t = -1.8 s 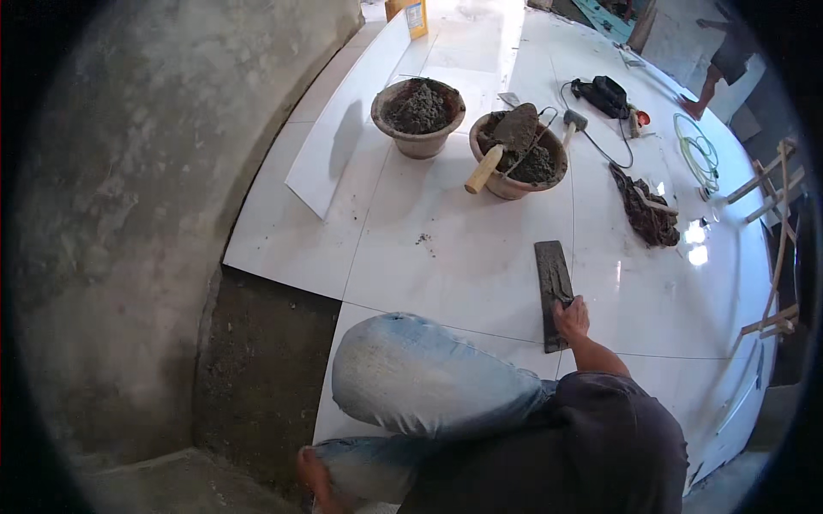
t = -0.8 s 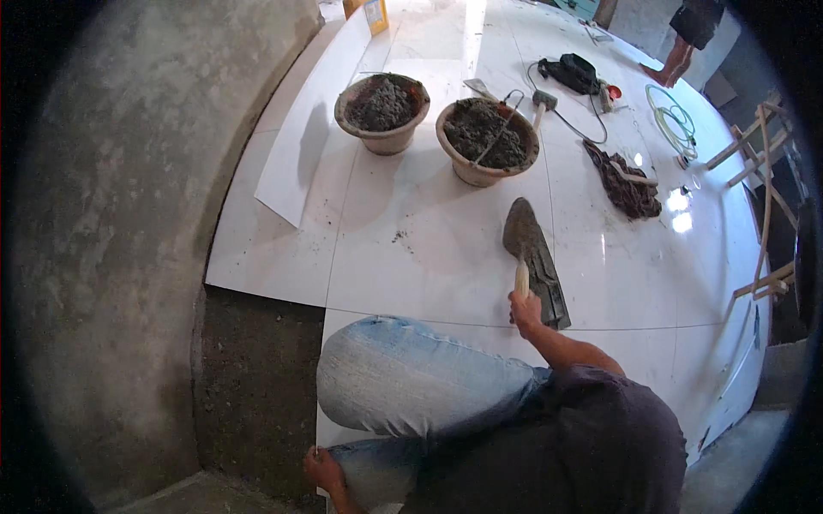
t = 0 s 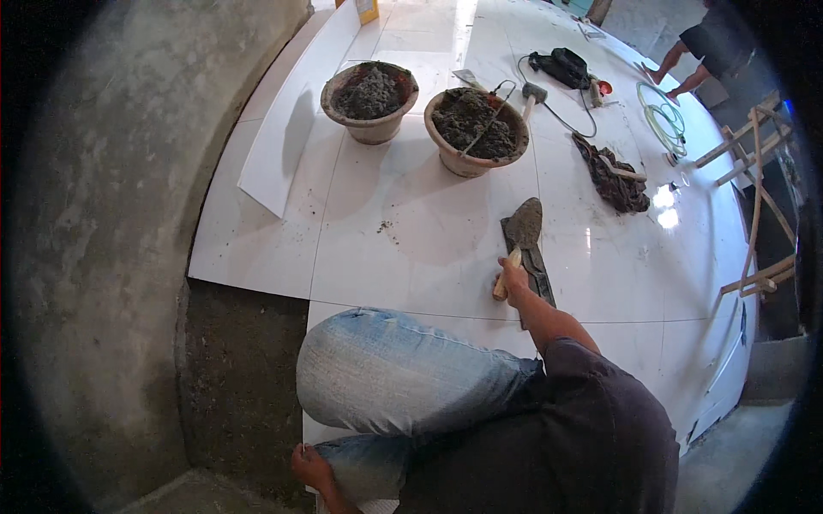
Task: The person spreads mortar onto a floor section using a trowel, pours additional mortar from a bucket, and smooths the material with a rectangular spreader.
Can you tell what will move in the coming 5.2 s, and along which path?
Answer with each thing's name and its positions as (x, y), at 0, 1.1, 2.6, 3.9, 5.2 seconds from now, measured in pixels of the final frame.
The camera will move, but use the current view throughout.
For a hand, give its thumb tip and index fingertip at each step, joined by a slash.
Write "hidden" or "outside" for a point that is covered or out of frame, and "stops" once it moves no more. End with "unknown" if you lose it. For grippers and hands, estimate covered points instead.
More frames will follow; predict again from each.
pointed trowel with wooden handle: (521, 236) (264, 297) (265, 374) (260, 381) (267, 362)
metal putty knife: (469, 81) (469, 81) (262, 50) (249, 402) (253, 397)
left hand: (307, 447)/(303, 448) (296, 292)/(300, 292) (296, 369)/(299, 371) (285, 374)/(292, 376) (299, 365)/(301, 368)
right hand: (501, 257)/(505, 264) (491, 132)/(491, 128) (343, 89)/(340, 89) (275, 373)/(272, 364) (277, 359)/(264, 363)

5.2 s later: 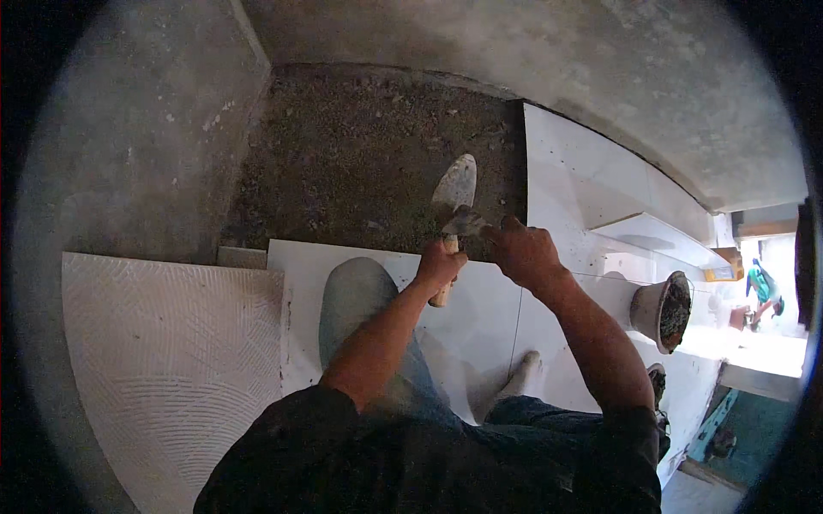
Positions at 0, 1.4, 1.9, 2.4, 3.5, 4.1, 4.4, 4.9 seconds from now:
pointed trowel with wooden handle: (453, 206) (407, 216) (409, 216) (407, 214) (398, 214) (403, 213) (410, 196) (401, 204)
metal putty knife: (468, 225) (421, 217) (420, 216) (418, 231) (438, 213) (430, 208) (496, 222) (442, 210)
left hand: (463, 256)/(456, 254) (378, 245)/(374, 233) (377, 245)/(371, 230) (375, 245)/(368, 227) (368, 240)/(362, 225) (375, 245)/(366, 227) (375, 240)/(367, 224) (369, 238)/(362, 220)
right hand: (501, 252)/(489, 230) (451, 239)/(454, 226) (445, 243)/(450, 230) (439, 247)/(444, 233) (457, 239)/(464, 226) (449, 230)/(454, 227) (498, 238)/(501, 236) (461, 231)/(469, 226)

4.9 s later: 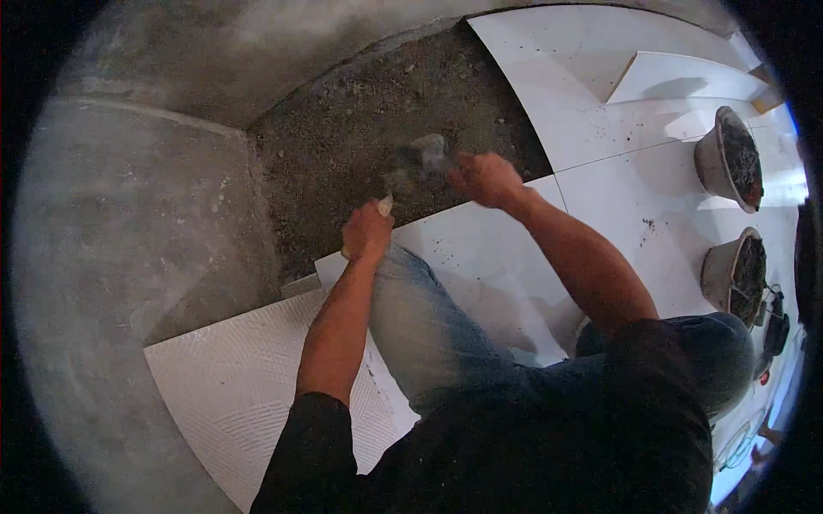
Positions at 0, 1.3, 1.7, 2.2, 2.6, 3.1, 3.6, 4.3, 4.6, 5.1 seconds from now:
pointed trowel with wooden handle: (403, 175) (385, 153) (374, 161) (369, 155) (364, 154) (392, 157) (405, 151) (402, 158) (400, 147) (393, 146)
metal putty knife: (435, 161) (402, 184) (398, 180) (399, 169) (464, 162) (442, 131) (426, 157) (440, 165) (468, 135) (439, 161)
left hand: (389, 219)/(376, 207) (381, 211)/(364, 204) (376, 210)/(360, 204) (373, 208)/(357, 202) (372, 210)/(353, 203) (400, 197)/(391, 203) (438, 183)/(433, 186) (434, 185)/(428, 187) (431, 185)/(426, 187) (426, 185)/(422, 188)
right hand: (461, 171)/(471, 161) (423, 206)/(432, 200) (425, 193)/(430, 194) (425, 189)/(431, 189) (469, 176)/(481, 177) (456, 166)/(467, 160) (455, 169)/(461, 156) (458, 197)/(469, 188) (468, 177)/(479, 176) (461, 196)/(464, 180)

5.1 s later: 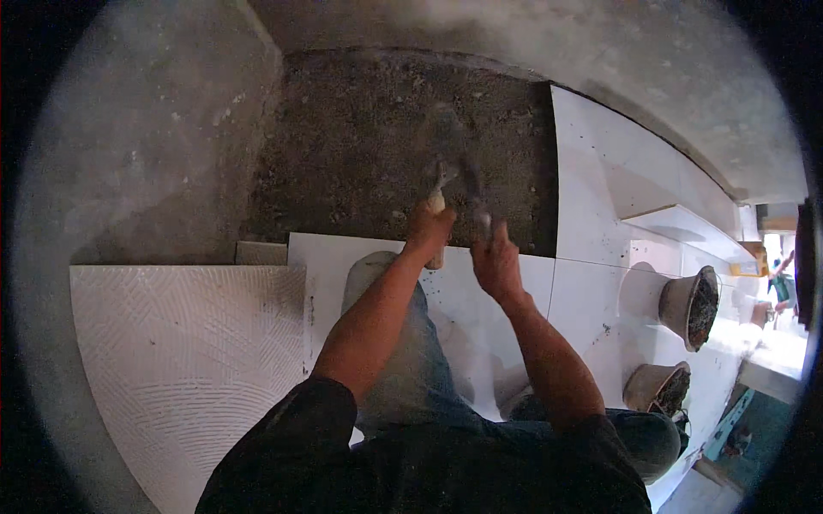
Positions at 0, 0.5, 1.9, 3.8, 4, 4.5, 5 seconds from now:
pointed trowel with wooden handle: (440, 159) (446, 170) (446, 161) (482, 184) (475, 169) (457, 179) (451, 165)
metal putty knife: (476, 199) (471, 221) (508, 164) (484, 199) (479, 193) (478, 197) (556, 172)
left hand: (450, 214)/(444, 214) (458, 211)/(450, 213) (454, 217)/(445, 209) (445, 229)/(435, 207) (452, 222)/(437, 200) (455, 220)/(436, 204) (459, 197)/(449, 196)
right hand: (481, 242)/(488, 228) (485, 241)/(495, 225) (495, 224)/(493, 215) (496, 220)/(510, 210) (495, 227)/(505, 223) (465, 245)/(477, 234) (527, 207)/(539, 201)

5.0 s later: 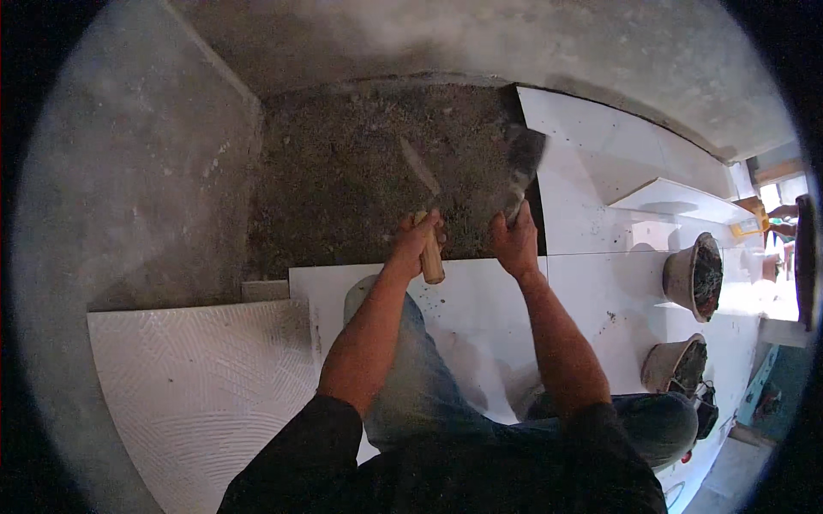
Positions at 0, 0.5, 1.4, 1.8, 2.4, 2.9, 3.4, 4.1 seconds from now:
pointed trowel with wooden handle: (423, 185) (431, 181) (426, 197) (415, 185) (416, 192) (417, 229) (408, 242) (410, 244)
metal putty knife: (522, 172) (432, 204) (436, 216) (432, 200) (441, 207) (446, 255) (435, 266) (457, 198)
left hand: (435, 214)/(428, 215) (445, 226)/(442, 229) (438, 244)/(431, 247) (433, 237)/(429, 241) (437, 241)/(427, 243) (407, 287)/(401, 287) (397, 299)/(397, 291) (400, 298)/(395, 296)
right hand: (499, 211)/(511, 203) (475, 233)/(482, 214) (471, 230)/(474, 212) (463, 235)/(473, 221) (471, 249)/(481, 237) (494, 256)/(496, 240) (473, 271)/(475, 250) (493, 233)/(498, 221)

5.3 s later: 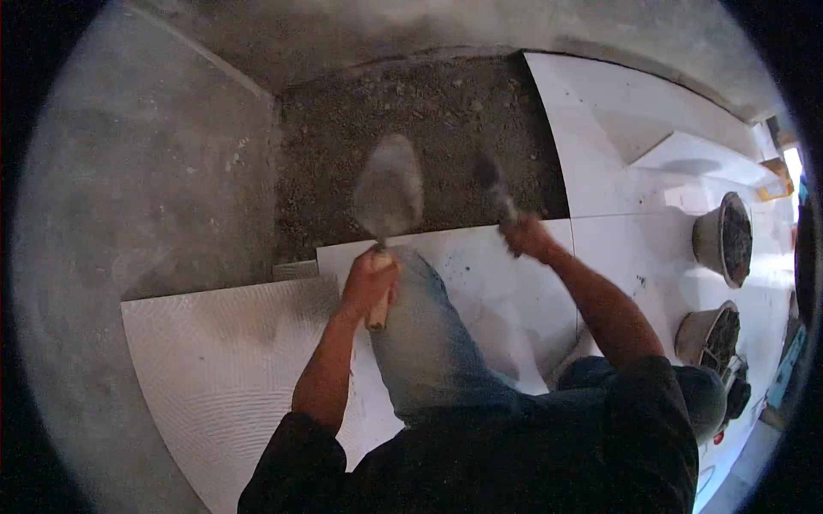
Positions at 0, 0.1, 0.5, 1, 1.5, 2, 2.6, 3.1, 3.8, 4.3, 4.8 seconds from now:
pointed trowel with wooden handle: (387, 206) (364, 211) (372, 210) (397, 206) (393, 202) (461, 183) (444, 175) (439, 170) (427, 166) (434, 173) (405, 167)
metal putty knife: (495, 189) (460, 243) (462, 170) (460, 140) (499, 64) (481, 115) (496, 165) (519, 148) (468, 172) (476, 178) (524, 166)
left hand: (400, 272)/(395, 269) (383, 263)/(380, 264) (390, 265)/(384, 264) (404, 266)/(400, 262) (403, 269)/(398, 265) (470, 226)/(467, 227) (462, 219)/(459, 221) (458, 219)/(455, 219) (454, 217)/(449, 217) (449, 222)/(436, 219) (430, 199)/(424, 208)
right hand: (500, 233)/(503, 239) (473, 293)/(471, 293) (448, 218)/(450, 222) (465, 189)/(470, 176) (531, 106)/(545, 100) (517, 139)/(510, 176) (522, 184)/(518, 212) (522, 176)/(523, 182) (507, 187)/(509, 172) (495, 226)/(503, 204) (530, 189)/(536, 182)

